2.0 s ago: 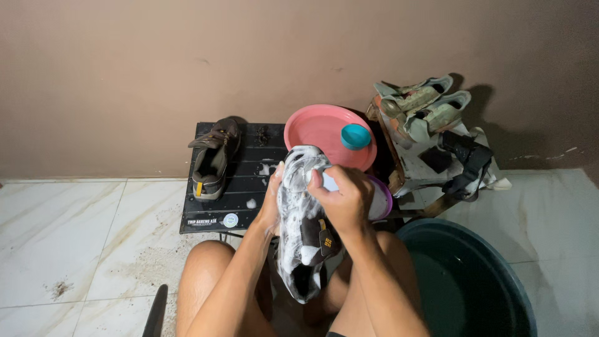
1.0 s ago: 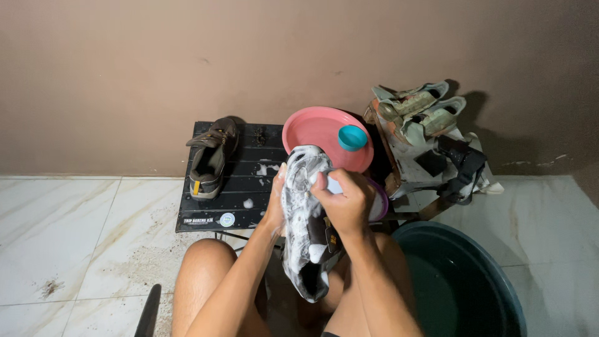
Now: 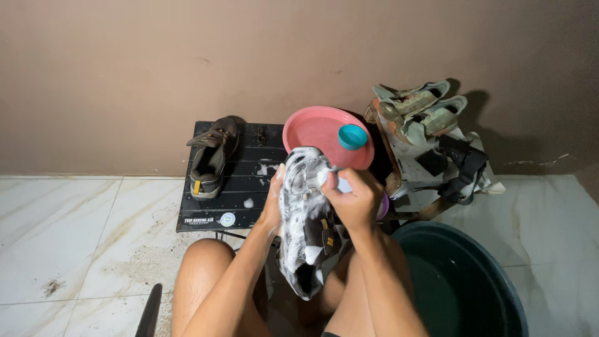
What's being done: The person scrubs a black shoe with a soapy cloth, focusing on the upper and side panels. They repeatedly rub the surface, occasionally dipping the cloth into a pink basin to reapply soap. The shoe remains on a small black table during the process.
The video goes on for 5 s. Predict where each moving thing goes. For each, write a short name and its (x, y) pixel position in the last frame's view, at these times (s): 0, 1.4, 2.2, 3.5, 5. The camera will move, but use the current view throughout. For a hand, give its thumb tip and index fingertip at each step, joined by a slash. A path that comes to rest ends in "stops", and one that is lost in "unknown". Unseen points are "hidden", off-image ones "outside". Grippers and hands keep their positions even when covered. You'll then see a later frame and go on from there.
soapy dark sneaker: (305, 223) (302, 230) (308, 227) (285, 215) (301, 217)
small white scrub brush: (337, 183) (290, 199) (340, 166) (369, 198) (321, 165)
left hand: (293, 159)/(301, 153) (299, 171)/(305, 163) (299, 170)/(310, 171) (256, 149)/(284, 149) (274, 148)/(307, 152)
right hand: (333, 172)/(340, 181) (281, 192)/(287, 201) (357, 145)/(350, 167) (363, 184)/(365, 190) (309, 159)/(321, 169)

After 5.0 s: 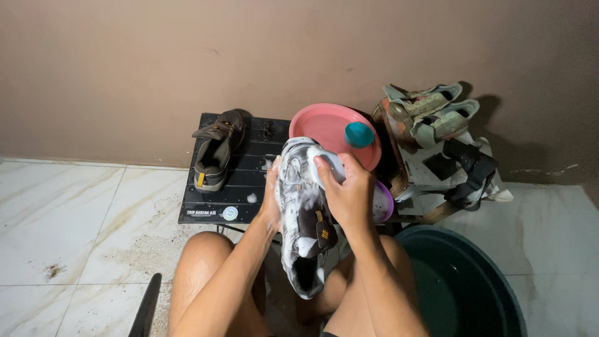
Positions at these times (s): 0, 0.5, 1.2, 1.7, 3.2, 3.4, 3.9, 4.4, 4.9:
small white scrub brush: (328, 166) (333, 161) (327, 168) (321, 175) (322, 181) (297, 193) (307, 173) (320, 174) (327, 172)
left hand: (281, 147)/(314, 151) (288, 146)/(320, 153) (287, 154)/(317, 162) (294, 154)/(320, 166) (305, 151)/(320, 164) (304, 158)/(316, 168) (299, 150)/(320, 162) (292, 149)/(316, 158) (287, 149)/(316, 162)
right hand: (317, 159)/(328, 169) (327, 154)/(330, 166) (318, 159)/(322, 180) (311, 173)/(316, 188) (308, 175)/(323, 187) (286, 193)/(299, 201) (294, 164)/(309, 172) (309, 162)/(321, 175) (322, 161)/(329, 176)

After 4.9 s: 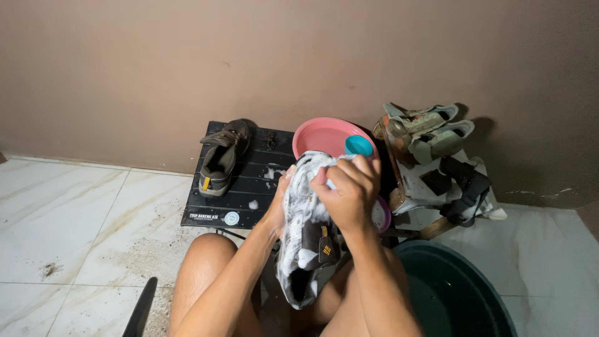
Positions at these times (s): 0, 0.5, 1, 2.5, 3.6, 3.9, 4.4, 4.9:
small white scrub brush: (329, 180) (329, 181) (337, 175) (323, 193) (303, 199) (344, 184) (288, 206) (340, 184)
left hand: (291, 157)/(318, 172) (295, 165)/(317, 176) (294, 176)/(307, 181) (302, 159)/(309, 166) (307, 161)/(321, 175) (317, 156)/(324, 165) (304, 166)/(310, 168) (286, 157)/(314, 167)
right hand: (325, 169)/(331, 184) (326, 166)/(331, 185) (330, 161)/(338, 179) (317, 180)/(324, 201) (303, 185)/(308, 210) (347, 167)/(345, 191) (286, 194)/(293, 211) (360, 164)/(356, 190)

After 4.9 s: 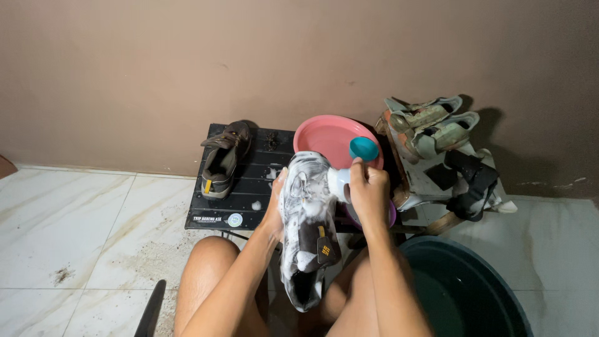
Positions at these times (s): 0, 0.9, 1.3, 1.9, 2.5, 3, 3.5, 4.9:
soapy dark sneaker: (307, 230) (283, 205) (283, 209) (283, 216) (288, 214) (288, 216) (285, 216) (291, 210)
small white scrub brush: (340, 184) (303, 194) (295, 193) (300, 190) (303, 197) (366, 211) (343, 190) (313, 204)
left hand: (285, 159)/(313, 168) (275, 161)/(292, 166) (263, 163)/(270, 171) (296, 197)/(291, 220) (288, 197)/(282, 201) (290, 210)/(287, 198) (281, 199)/(277, 188) (282, 199)/(304, 193)
right hand: (359, 163)/(356, 190) (288, 229)/(302, 196) (292, 212)/(294, 193) (290, 200)/(297, 191) (295, 208)/(303, 203) (364, 200)/(367, 204) (339, 186)/(346, 186) (312, 193)/(318, 195)

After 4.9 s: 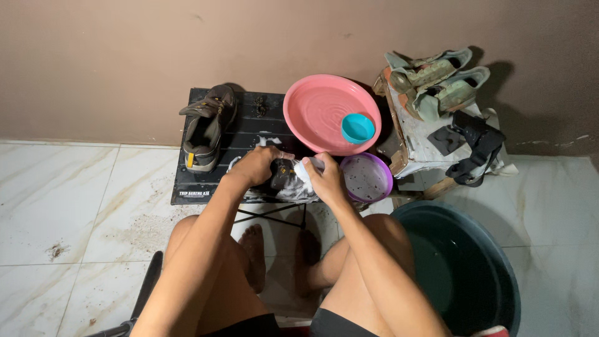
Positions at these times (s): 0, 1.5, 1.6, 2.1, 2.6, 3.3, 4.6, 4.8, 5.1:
small white scrub brush: (305, 170) (289, 177) (309, 171) (306, 169) (297, 175) (275, 179) (311, 160) (282, 161) (307, 160)
left hand: (271, 167)/(294, 159) (270, 184)/(270, 164) (271, 185)/(274, 162) (273, 185)/(273, 163) (271, 188)/(270, 164) (268, 184)/(267, 165) (274, 164)/(268, 158) (268, 168)/(268, 158) (269, 170)/(271, 161)
right hand: (303, 159)/(310, 160) (279, 177)/(286, 174) (303, 169)/(312, 170) (300, 166)/(308, 168) (291, 172)/(300, 173) (265, 179)/(270, 178) (303, 152)/(308, 155) (282, 151)/(282, 153) (300, 153)/(305, 156)

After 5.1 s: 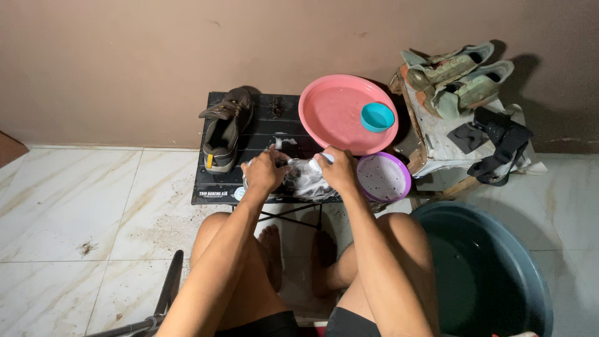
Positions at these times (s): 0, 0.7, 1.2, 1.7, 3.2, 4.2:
small white scrub brush: (324, 160) (295, 163) (294, 163) (302, 163) (328, 166) (315, 173)
right hand: (317, 154)/(322, 156) (295, 154)/(295, 159) (294, 151)/(295, 154) (303, 151)/(303, 157) (319, 163)/(324, 168) (307, 170)/(312, 178)

